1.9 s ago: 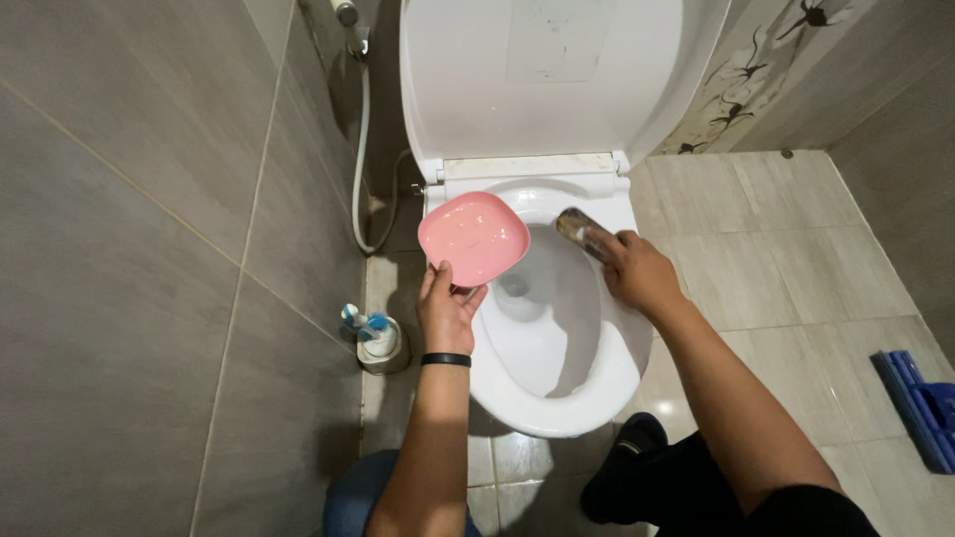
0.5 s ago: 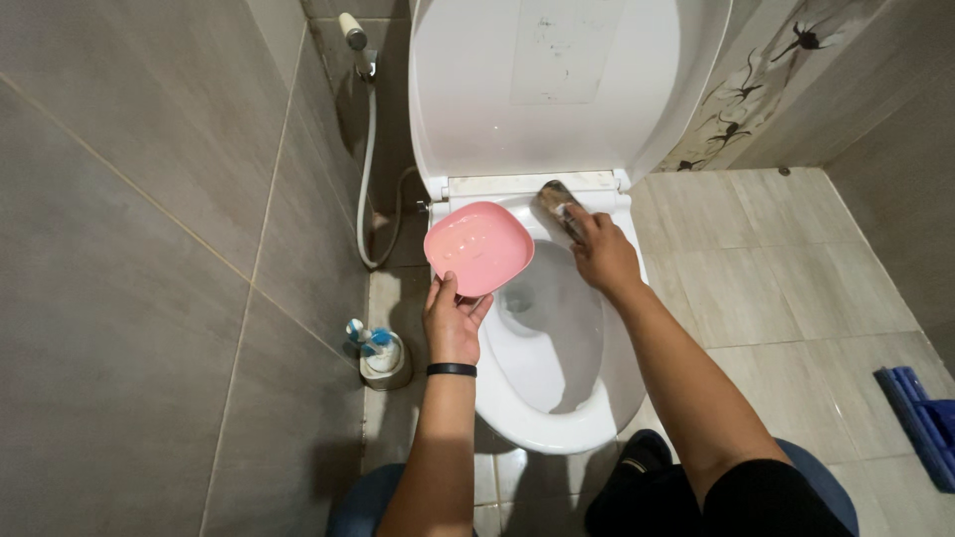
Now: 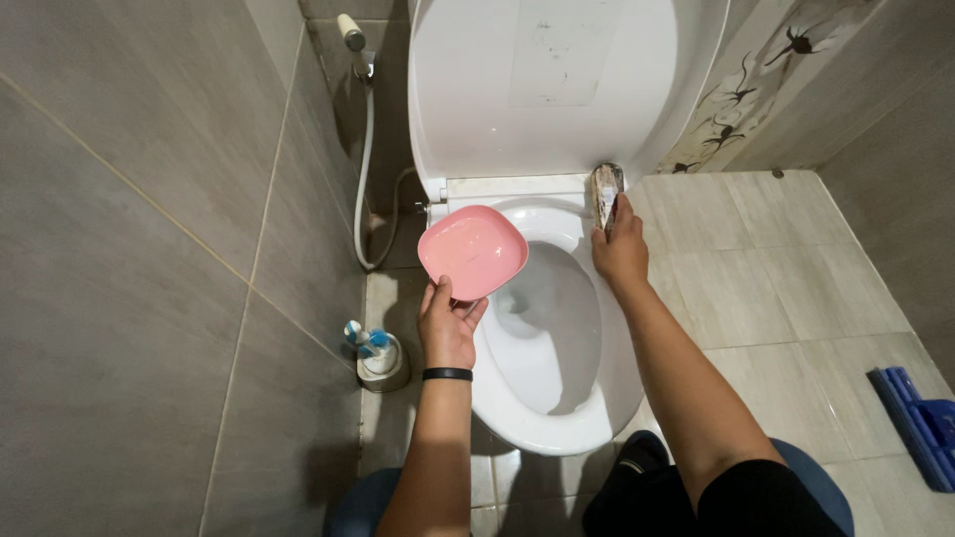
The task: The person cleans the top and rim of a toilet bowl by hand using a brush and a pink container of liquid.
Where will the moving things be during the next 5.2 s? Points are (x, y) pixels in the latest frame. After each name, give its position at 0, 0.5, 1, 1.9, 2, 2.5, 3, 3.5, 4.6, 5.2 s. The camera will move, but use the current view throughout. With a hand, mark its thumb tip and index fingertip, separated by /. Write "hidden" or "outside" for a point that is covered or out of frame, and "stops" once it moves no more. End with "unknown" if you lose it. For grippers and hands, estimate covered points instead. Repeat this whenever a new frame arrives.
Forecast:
pink plastic dish: (473, 252) (461, 256) (442, 264) (406, 265) (405, 265) (405, 268) (408, 270) (399, 269) stops
brown hand scrub brush: (606, 197) (525, 204) (539, 205) (475, 238) (489, 241) (482, 244) (555, 231) (480, 259) (453, 233) (478, 233)
left hand: (442, 279)/(445, 267) (430, 282)/(438, 272) (411, 290)/(418, 280) (376, 297)/(385, 287) (375, 297)/(385, 288) (375, 301)/(384, 289) (377, 301)/(386, 292) (368, 301)/(378, 288) (364, 307)/(370, 294) (365, 308)/(372, 295)
right hand: (596, 232)/(626, 195) (531, 240)/(545, 195) (542, 241)/(561, 199) (493, 272)/(486, 225) (511, 274)/(508, 228) (487, 280)/(497, 236) (549, 265)/(570, 226) (497, 295)/(495, 250) (481, 262)/(458, 223) (504, 268)/(490, 225)

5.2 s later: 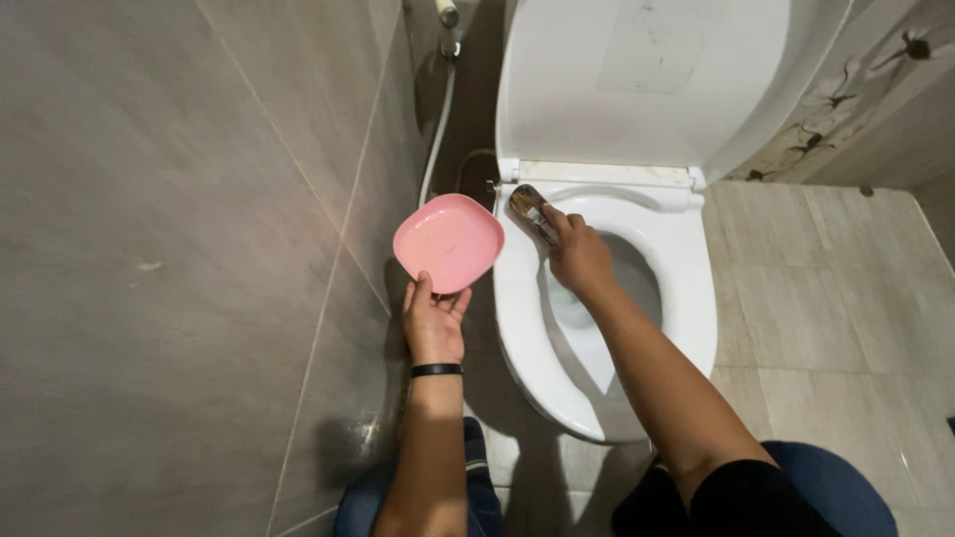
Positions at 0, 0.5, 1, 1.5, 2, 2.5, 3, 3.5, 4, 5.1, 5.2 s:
brown hand scrub brush: (534, 215) (513, 207) (527, 256) (531, 251) (576, 232) (592, 240) (537, 261) (506, 250) (511, 287) (537, 274) (538, 280)
right hand: (555, 252)/(547, 208) (526, 242)/(528, 197) (538, 288)/(540, 243) (541, 283)/(547, 242) (567, 262)/(587, 226) (583, 267)/(609, 236) (550, 291)/(552, 248) (508, 270)/(509, 225) (524, 316)/(516, 269) (541, 303)/(550, 260) (546, 310)/(553, 265)

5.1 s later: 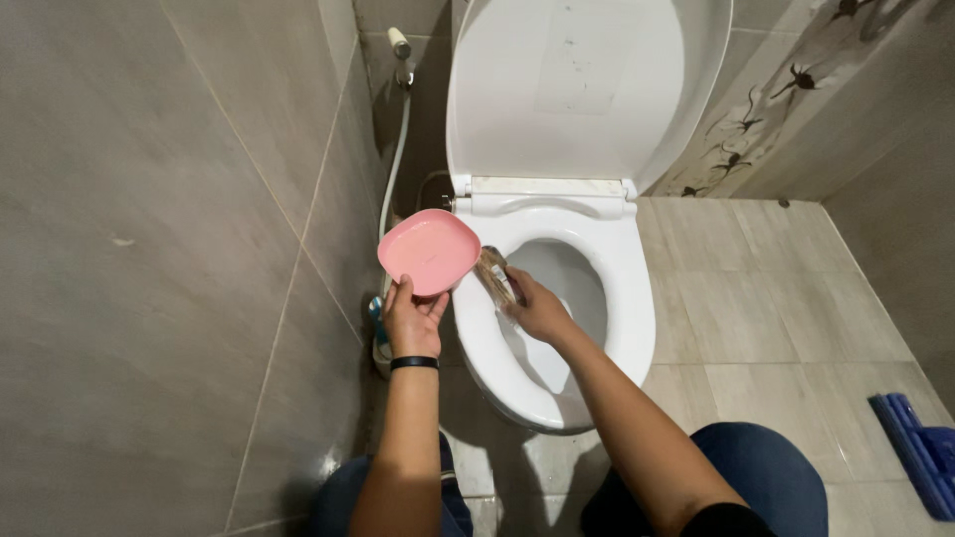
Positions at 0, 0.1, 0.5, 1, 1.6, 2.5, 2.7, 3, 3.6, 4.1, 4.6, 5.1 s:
pink plastic dish: (430, 252) (427, 250) (433, 249) (430, 253) (430, 261) (469, 275) (502, 286) (526, 295) (582, 295) (590, 312) (593, 309) (586, 304)
brown hand scrub brush: (498, 279) (500, 284) (502, 253) (491, 293) (494, 341) (509, 358) (509, 358) (509, 358) (495, 349) (460, 325) (487, 319) (478, 282)
left hand: (404, 276)/(408, 267) (401, 274)/(406, 266) (408, 273)/(411, 266) (404, 276)/(405, 265) (402, 285)/(406, 275) (433, 295)/(439, 285) (457, 297)/(471, 292) (481, 300)/(492, 296) (508, 351)/(469, 308) (465, 343)/(438, 303) (476, 342)/(474, 307) (465, 305)/(470, 267)
right hand: (504, 308)/(511, 267) (510, 313)/(514, 272) (508, 282)/(515, 245) (498, 319)/(500, 279) (487, 375)/(507, 323) (533, 314)/(540, 294) (564, 294)/(545, 287) (579, 303)/(557, 285) (630, 312)/(609, 293) (639, 328)/(617, 310) (642, 324)/(621, 306) (635, 318)/(614, 299)

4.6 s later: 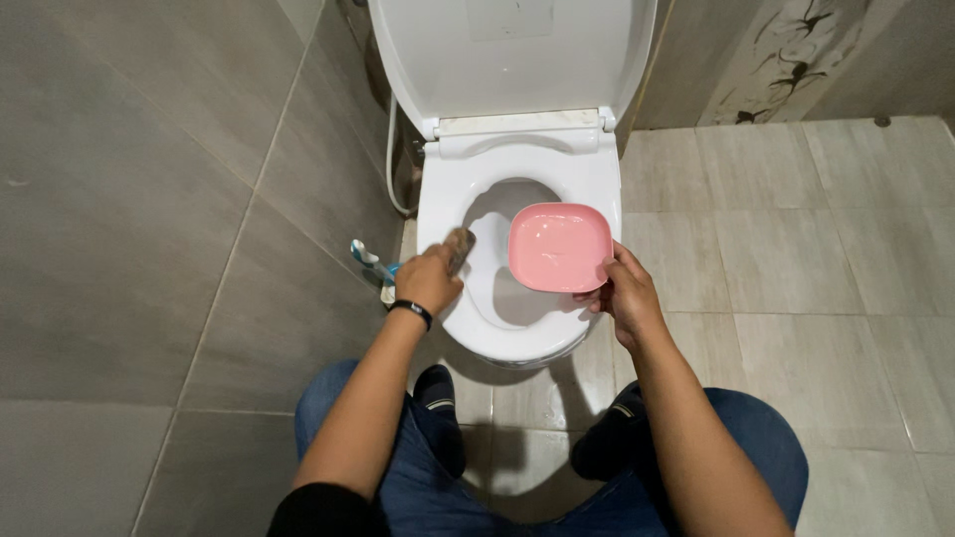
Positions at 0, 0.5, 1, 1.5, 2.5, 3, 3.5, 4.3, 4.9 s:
pink plastic dish: (560, 248) (554, 242) (540, 244) (527, 271) (525, 283) (541, 267) (546, 264) (551, 261) (544, 266)
brown hand scrub brush: (452, 257) (451, 222) (437, 257) (420, 284) (461, 260) (431, 271) (439, 254) (447, 264) (452, 258)
left hand: (452, 280)/(453, 247) (449, 246)/(454, 209) (445, 282)/(437, 241) (428, 307)/(418, 266) (462, 279)/(454, 239) (439, 294)/(423, 259) (445, 279)/(437, 249) (441, 287)/(447, 266) (452, 283)/(448, 253)
right hand: (607, 262)/(593, 244) (601, 256)/(588, 238) (585, 259)/(573, 237) (575, 281)/(561, 257) (573, 289)/(558, 268) (586, 279)/(571, 260) (591, 273)/(576, 256) (598, 268)/(580, 253) (589, 272)/(577, 255)

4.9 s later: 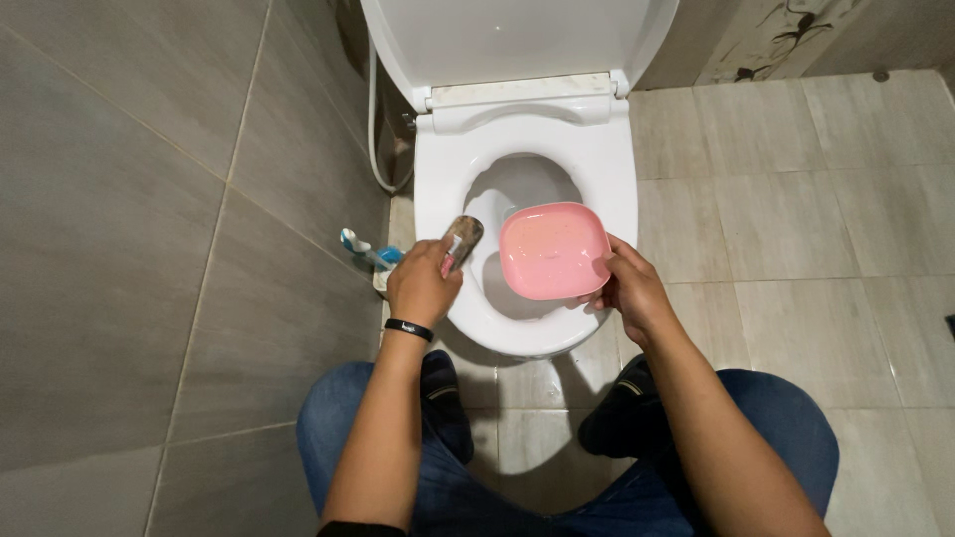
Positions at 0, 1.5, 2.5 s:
brown hand scrub brush: (457, 246) (446, 264) (459, 285)
left hand: (456, 272)/(449, 238) (455, 290)/(441, 255) (460, 312)/(451, 278)

